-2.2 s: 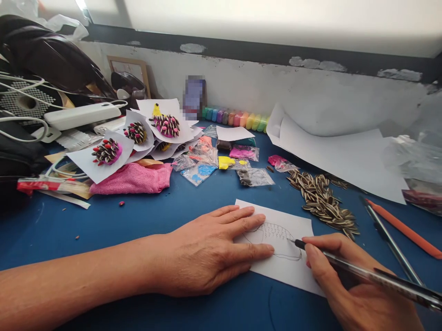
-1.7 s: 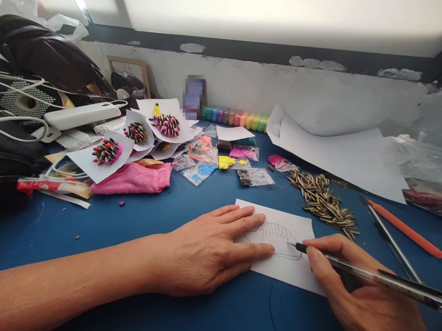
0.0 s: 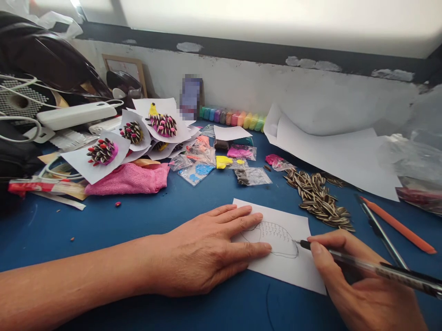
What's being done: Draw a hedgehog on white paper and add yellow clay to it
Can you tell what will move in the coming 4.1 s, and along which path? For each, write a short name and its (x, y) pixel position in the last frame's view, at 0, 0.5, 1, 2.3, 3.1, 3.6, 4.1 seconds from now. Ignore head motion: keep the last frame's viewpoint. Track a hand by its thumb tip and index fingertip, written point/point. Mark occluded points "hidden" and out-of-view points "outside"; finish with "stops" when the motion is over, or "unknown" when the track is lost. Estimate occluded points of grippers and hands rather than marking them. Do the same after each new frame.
black and clear pen: (367, 266) (367, 268) (347, 284) (333, 277) (334, 273) (341, 279) (373, 282)
left hand: (248, 267)/(273, 251) (249, 267)/(273, 251) (251, 267)/(274, 251) (241, 257)/(251, 247) (242, 257)/(253, 246) (243, 259)/(257, 242) (244, 259)/(261, 241)
right hand: (311, 242)/(311, 251) (311, 247)/(312, 258) (290, 254)/(288, 254) (278, 249)/(276, 248) (281, 249)/(281, 245) (281, 248)/(280, 250) (301, 252)/(299, 250)

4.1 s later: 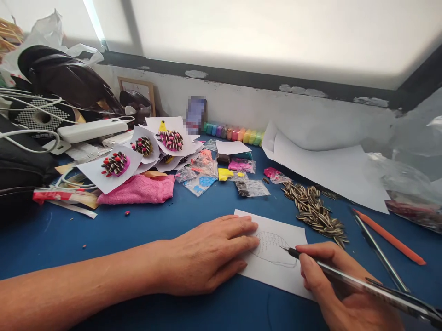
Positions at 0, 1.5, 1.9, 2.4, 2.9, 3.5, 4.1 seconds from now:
black and clear pen: (362, 286) (348, 289) (345, 288) (342, 287) (348, 281) (346, 284) (351, 279)
left hand: (246, 266)/(261, 249) (241, 265)/(269, 266) stops
right hand: (298, 259)/(297, 259) (285, 257)/(282, 254) (288, 257)/(283, 257) (284, 259)/(281, 256) (293, 256)/(290, 257) (289, 256)/(287, 258) (296, 253)/(296, 257)

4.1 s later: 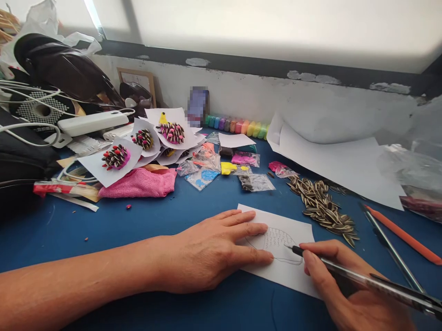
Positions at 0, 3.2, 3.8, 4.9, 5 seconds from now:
black and clear pen: (363, 280) (368, 279) (371, 276) (374, 274) (375, 274)
right hand: (303, 251)/(302, 254) (309, 252)/(309, 263) (313, 249)/(313, 261) stops

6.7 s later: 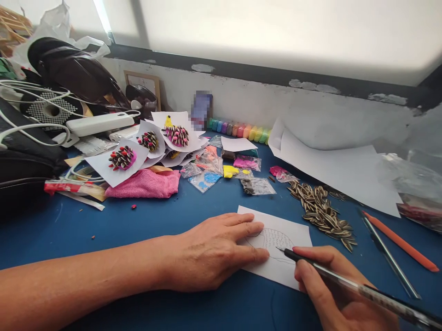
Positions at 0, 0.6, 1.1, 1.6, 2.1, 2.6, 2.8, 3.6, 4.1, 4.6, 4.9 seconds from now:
black and clear pen: (359, 290) (358, 276) (357, 277) (358, 285) (351, 279) (351, 281) (350, 280) (353, 278) (353, 280) (357, 281) (357, 281)
left hand: (246, 261)/(266, 261) (250, 261)/(244, 264) (250, 261)/(254, 260) (252, 264)/(262, 251) stops
right hand: (295, 262)/(290, 254) (295, 252)/(290, 256) (292, 254)/(289, 255) (291, 260)/(287, 259) (289, 258)/(284, 259) (288, 260)/(284, 260) (287, 259)/(284, 260) (291, 257)/(289, 256) (291, 256)/(289, 258) (299, 260)/(297, 258) (295, 258)/(293, 257)

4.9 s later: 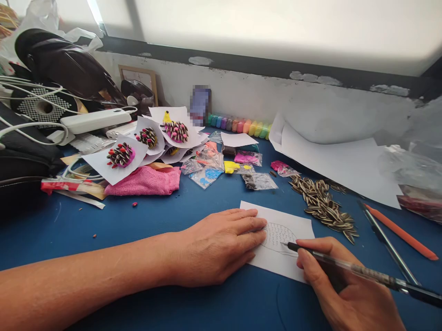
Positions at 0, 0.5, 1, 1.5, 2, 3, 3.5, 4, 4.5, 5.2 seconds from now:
black and clear pen: (363, 272) (365, 275) (367, 272) (368, 273) (371, 268) (371, 266) (371, 268) (372, 268) (379, 265) (380, 266)
right hand: (300, 251)/(298, 250) (301, 253)/(298, 254) (305, 251)/(304, 248) (303, 251)/(301, 251) (309, 249)/(308, 249) (315, 250)/(313, 253) (312, 251)/(311, 255) (312, 250)/(310, 256) (318, 249)/(316, 260) (318, 249)/(315, 259)

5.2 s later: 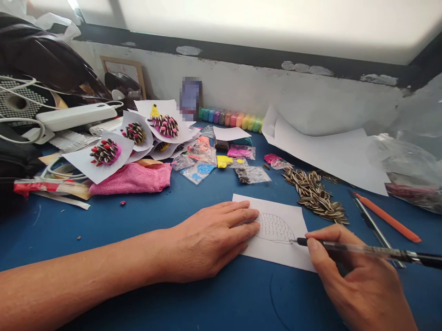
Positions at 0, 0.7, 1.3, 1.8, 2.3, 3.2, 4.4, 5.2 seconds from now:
black and clear pen: (368, 251) (370, 249) (367, 252) (358, 254) (358, 254) (351, 255) (349, 252) (347, 254)
right hand: (309, 238)/(307, 248) (313, 237)/(310, 249) (314, 240)/(311, 250) (305, 243)/(304, 250) (306, 243)/(304, 252) (297, 244)/(297, 250) (294, 239)/(294, 244) (296, 239)/(295, 241)

